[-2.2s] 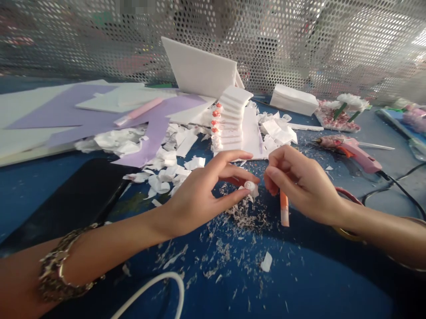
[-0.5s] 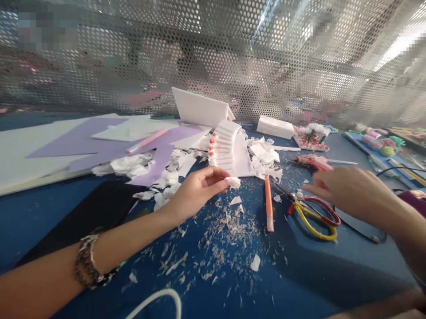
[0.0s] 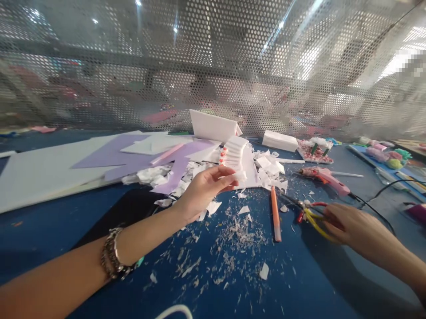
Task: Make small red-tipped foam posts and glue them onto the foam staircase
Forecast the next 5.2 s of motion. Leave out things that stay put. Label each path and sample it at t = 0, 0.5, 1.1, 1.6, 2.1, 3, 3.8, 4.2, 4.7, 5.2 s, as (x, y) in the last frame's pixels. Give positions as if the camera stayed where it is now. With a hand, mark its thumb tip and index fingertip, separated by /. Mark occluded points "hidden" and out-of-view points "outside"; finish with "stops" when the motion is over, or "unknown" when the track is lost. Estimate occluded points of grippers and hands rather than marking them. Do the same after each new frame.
small white foam post: (240, 176) (244, 162) (242, 148) (246, 159) (245, 162) (244, 164) (245, 163) (256, 201) (239, 212) (241, 228)
red and yellow handled scissors: (310, 214) (296, 190) (269, 191) (268, 196) (270, 196) (273, 195) (287, 179) (304, 185) (309, 207) (308, 209)
left hand: (235, 176)/(235, 174) (240, 163)/(239, 160) (241, 150)/(237, 152) (249, 160)/(242, 160) (248, 161)/(243, 165) (250, 165)/(244, 166) (247, 163)/(245, 161) (257, 205)/(257, 204) (239, 218)/(242, 212) (243, 235)/(244, 232)
right hand: (323, 221)/(335, 227) (289, 192)/(296, 196) (254, 207)/(258, 192) (251, 211)/(258, 199) (254, 209)/(262, 202) (255, 199)/(271, 204) (270, 172)/(288, 186) (294, 182)/(311, 190) (303, 203)/(320, 208) (284, 196)/(284, 204)

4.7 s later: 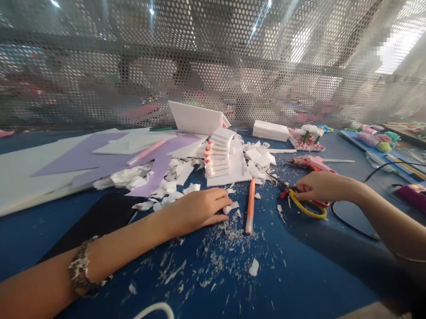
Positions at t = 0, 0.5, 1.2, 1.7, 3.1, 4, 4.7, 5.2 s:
small white foam post: (227, 209) (229, 226) (230, 227) (229, 226) (228, 230) stops
orange marker pen: (251, 206) (251, 206) (251, 206) (273, 216) (269, 245) (274, 240) (272, 230) (271, 220)
red and yellow handled scissors: (300, 198) (291, 197) stops
left hand: (227, 215)/(231, 209) (231, 233)/(233, 230) (233, 235)/(235, 226) (226, 229)/(232, 224) (224, 225)/(229, 231) stops
right hand: (294, 194)/(312, 198) (273, 188)/(274, 196) (262, 188)/(261, 194) (246, 225)/(243, 223) (243, 237)/(247, 241) (246, 239)/(249, 239) (243, 233)/(249, 232) (240, 230)/(249, 227)

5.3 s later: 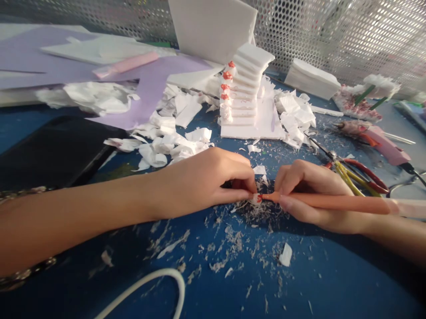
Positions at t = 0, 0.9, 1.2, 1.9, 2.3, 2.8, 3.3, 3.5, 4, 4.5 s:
orange marker pen: (346, 203) (348, 190) (349, 190) (346, 186) (345, 187) (351, 186) (356, 192) (356, 191) (353, 195) (356, 191)
right hand: (277, 204)/(290, 203) (280, 198)/(293, 197) (280, 198)/(293, 197) (279, 199)/(291, 199) (277, 197)/(288, 197) (280, 192)/(291, 194) (278, 195)/(290, 197) (280, 196)/(293, 197) (280, 204)/(292, 203) (285, 198)/(299, 201)

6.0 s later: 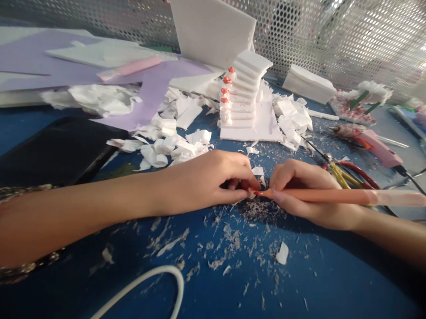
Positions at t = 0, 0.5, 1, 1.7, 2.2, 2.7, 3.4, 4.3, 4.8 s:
orange marker pen: (345, 197) (344, 201) (345, 198) (344, 202) (344, 202) (343, 208) (342, 213) (344, 207) (342, 204)
right hand: (273, 197)/(284, 197) (273, 200)/(284, 199) (274, 199)/(285, 199) (274, 199)/(285, 201) (272, 202)/(283, 203) (270, 203)/(280, 203) (272, 206)/(280, 205) (274, 207)/(279, 204) (276, 203)/(286, 204)

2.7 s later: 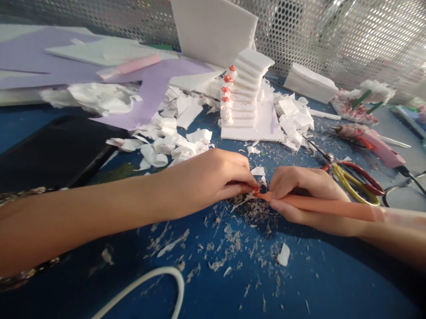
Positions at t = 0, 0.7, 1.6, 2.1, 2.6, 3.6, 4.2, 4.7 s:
orange marker pen: (346, 209) (346, 215) (347, 209) (345, 205) (346, 204) (349, 197) (347, 196) (342, 202)
left hand: (250, 188)/(256, 192) (249, 187)/(255, 192) (251, 189)/(256, 193) (249, 192)/(254, 197) (249, 199)/(253, 202) (250, 200)/(251, 201) (249, 198)/(243, 193) (247, 197)/(240, 193)
right hand: (272, 204)/(281, 204) (274, 207)/(282, 206) (275, 208)/(280, 204) (278, 203)/(288, 204) (280, 204)/(291, 205) (278, 200)/(290, 202) (278, 200)/(286, 197) (274, 205)/(278, 203)

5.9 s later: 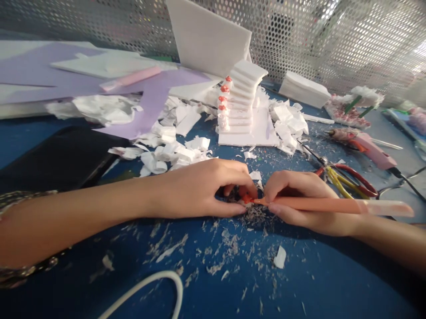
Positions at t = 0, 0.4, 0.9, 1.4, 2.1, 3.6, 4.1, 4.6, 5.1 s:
small white foam post: (247, 200) (248, 200) (252, 189) (253, 191) (254, 158) (222, 90) (197, 51) (178, 58) (191, 66)
orange marker pen: (335, 206) (341, 196) (303, 219) stops
white foam staircase on base: (244, 107) (244, 107) (244, 107) (244, 107) (254, 109) (251, 167) stops
pink hot glue gun: (366, 146) (366, 146) (366, 146) (366, 146) hidden hidden (400, 81) (302, 28) (299, 6)
left hand: (245, 207)/(252, 203) (247, 203)/(248, 200) (255, 195)/(262, 186) (256, 198)/(260, 195) (248, 164)/(261, 163) (200, 83)/(230, 79) (186, 49)/(197, 56) (170, 45)/(182, 57) (179, 60)/(188, 62)
right hand: (269, 209)/(271, 207) (277, 195)/(279, 195) (324, 153)/(314, 149) (296, 84)/(293, 94) (246, 74)/(246, 66) unknown

